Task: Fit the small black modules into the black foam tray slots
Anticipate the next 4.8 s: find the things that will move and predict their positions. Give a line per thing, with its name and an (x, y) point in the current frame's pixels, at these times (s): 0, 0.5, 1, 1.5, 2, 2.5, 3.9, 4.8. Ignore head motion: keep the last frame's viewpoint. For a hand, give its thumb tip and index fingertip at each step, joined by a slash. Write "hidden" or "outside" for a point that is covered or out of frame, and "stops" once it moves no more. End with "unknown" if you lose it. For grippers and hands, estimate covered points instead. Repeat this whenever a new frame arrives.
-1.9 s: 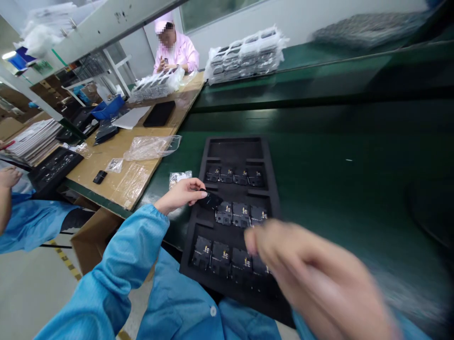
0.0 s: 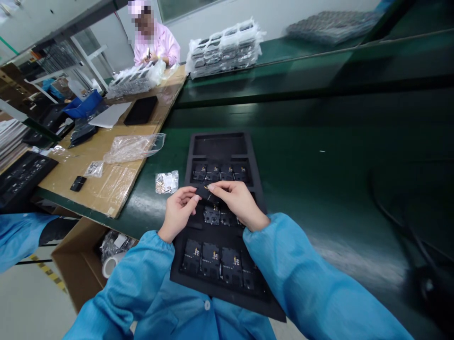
small black module: (212, 215) (212, 215) (212, 215) (212, 215) (212, 215) (212, 215) (205, 200) (206, 199)
left hand: (199, 196)/(196, 191) (198, 195)/(195, 191) (199, 196)/(195, 191) (198, 196)/(195, 191) (199, 197)/(196, 191) (193, 190)/(195, 188) (209, 212)/(207, 185) (213, 206)/(208, 180)
right hand: (208, 186)/(205, 190) (208, 189)/(204, 191) (207, 189)/(204, 191) (207, 189)/(205, 192) (206, 190)/(205, 192) (231, 170)/(227, 174) (219, 177)/(215, 178) (207, 189)/(206, 189)

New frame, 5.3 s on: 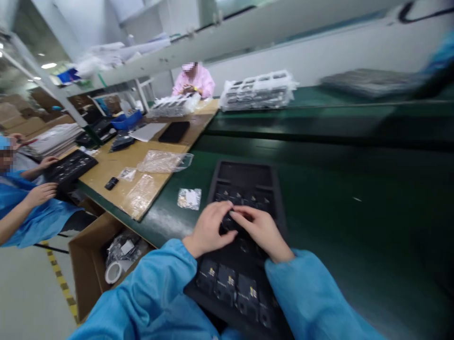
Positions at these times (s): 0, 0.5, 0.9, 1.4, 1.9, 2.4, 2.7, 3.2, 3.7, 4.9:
small black module: (229, 222) (236, 234) (238, 238) stops
small black module: (245, 245) (245, 245) (245, 245) (254, 235) (241, 220) (241, 219) (239, 218) (249, 238) (249, 242) (249, 242)
small black module: (265, 248) (265, 248) (265, 248) (265, 248) (265, 248) (265, 248) (265, 248) (265, 248) (268, 248) (251, 215)
left hand: (233, 230)/(232, 204) (231, 242)/(240, 218) (235, 250)/(245, 223) (248, 247)/(254, 220) (239, 228)/(241, 205) (238, 227)/(241, 205) (237, 226)/(241, 205) (244, 250)/(257, 229) (258, 257)/(273, 237) (249, 224)/(251, 201)
right hand: (231, 212)/(230, 209) (265, 200)/(260, 198) (273, 197)/(268, 196) (271, 198)/(266, 197) (241, 212)/(242, 219) (242, 211)/(240, 219) (242, 211)/(240, 211) (293, 195)/(286, 207) (288, 195)/(283, 207) (256, 206)/(253, 211)

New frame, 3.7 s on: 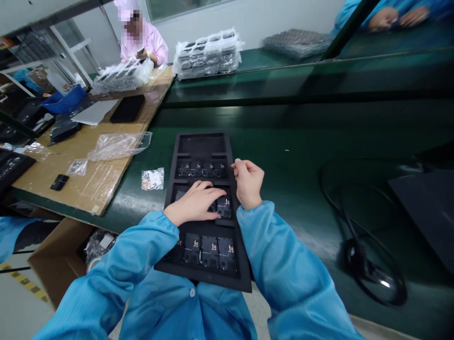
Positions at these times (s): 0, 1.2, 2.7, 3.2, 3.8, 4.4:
small black module: (223, 207) (206, 182) (197, 178) (198, 178) (204, 180) (206, 183)
left hand: (218, 216)/(228, 196) (207, 191)/(205, 169) (185, 176)/(206, 177) (187, 176)/(207, 177) (205, 189)/(202, 166) (206, 191)/(204, 169)
right hand: (237, 156)/(234, 168) (211, 173)/(210, 178) (219, 161)/(211, 168) (218, 162)/(211, 171) (210, 169)/(207, 177) (207, 174)/(208, 179)

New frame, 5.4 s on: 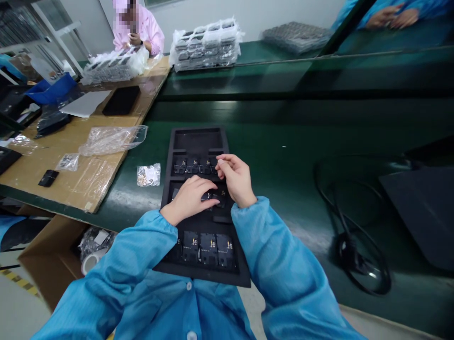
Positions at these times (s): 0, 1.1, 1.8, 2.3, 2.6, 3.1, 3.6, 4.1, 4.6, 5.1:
small black module: (190, 247) (190, 247) (191, 248) (185, 217) (182, 216) (187, 243) (188, 245) stops
left hand: (220, 204)/(218, 190) (209, 209)/(211, 196) (198, 258)/(199, 245) (193, 214)/(195, 214) (189, 210)/(191, 211) (193, 241)/(196, 241) (181, 244)/(192, 229) (170, 250)/(181, 231) (175, 245)/(178, 244) (174, 233)/(177, 237)
right hand: (219, 160)/(218, 159) (213, 165)/(213, 162) (212, 166)/(211, 163) (211, 165)/(211, 163) (210, 165)/(211, 163) stops

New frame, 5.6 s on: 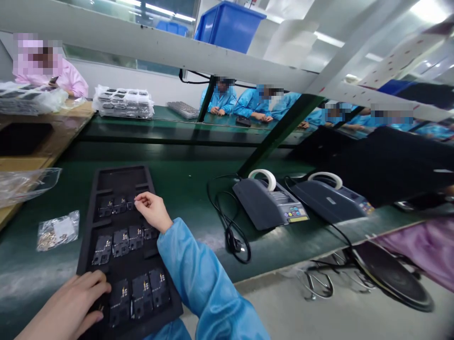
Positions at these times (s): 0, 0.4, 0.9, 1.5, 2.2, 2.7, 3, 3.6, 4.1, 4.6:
small black module: (141, 296) (141, 296) (142, 292) (134, 283) (142, 294) stops
small black module: (159, 287) (159, 287) (159, 287) (159, 287) (159, 287) (164, 285) (160, 284) (126, 221) stops
left hand: (99, 309)/(109, 298) (104, 297)/(114, 285) (142, 301)/(144, 276) (141, 274)/(143, 271) (147, 286)/(154, 273) (159, 288)/(166, 270) (161, 284)/(169, 278) (120, 217)/(117, 214) (121, 210)/(120, 211) (121, 212)/(123, 212)
right hand: (136, 203)/(135, 202) (140, 204)/(136, 198) (141, 203)/(137, 199) (138, 203)/(135, 201) (139, 205)/(134, 202) (141, 207)/(134, 206) (141, 208)/(134, 206) (132, 204)/(130, 202) (122, 215)/(125, 215) (122, 213)/(125, 213)

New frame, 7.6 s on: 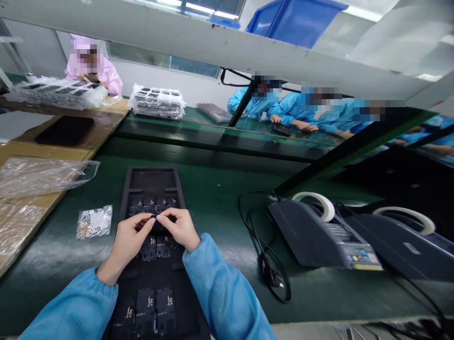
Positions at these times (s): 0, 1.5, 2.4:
small black module: (155, 224) (162, 263) (183, 307)
left hand: (154, 219)/(153, 216) (163, 251)/(164, 248) (179, 330)/(184, 291)
right hand: (158, 215)/(157, 220) (172, 201)/(169, 202) (171, 203)/(169, 207)

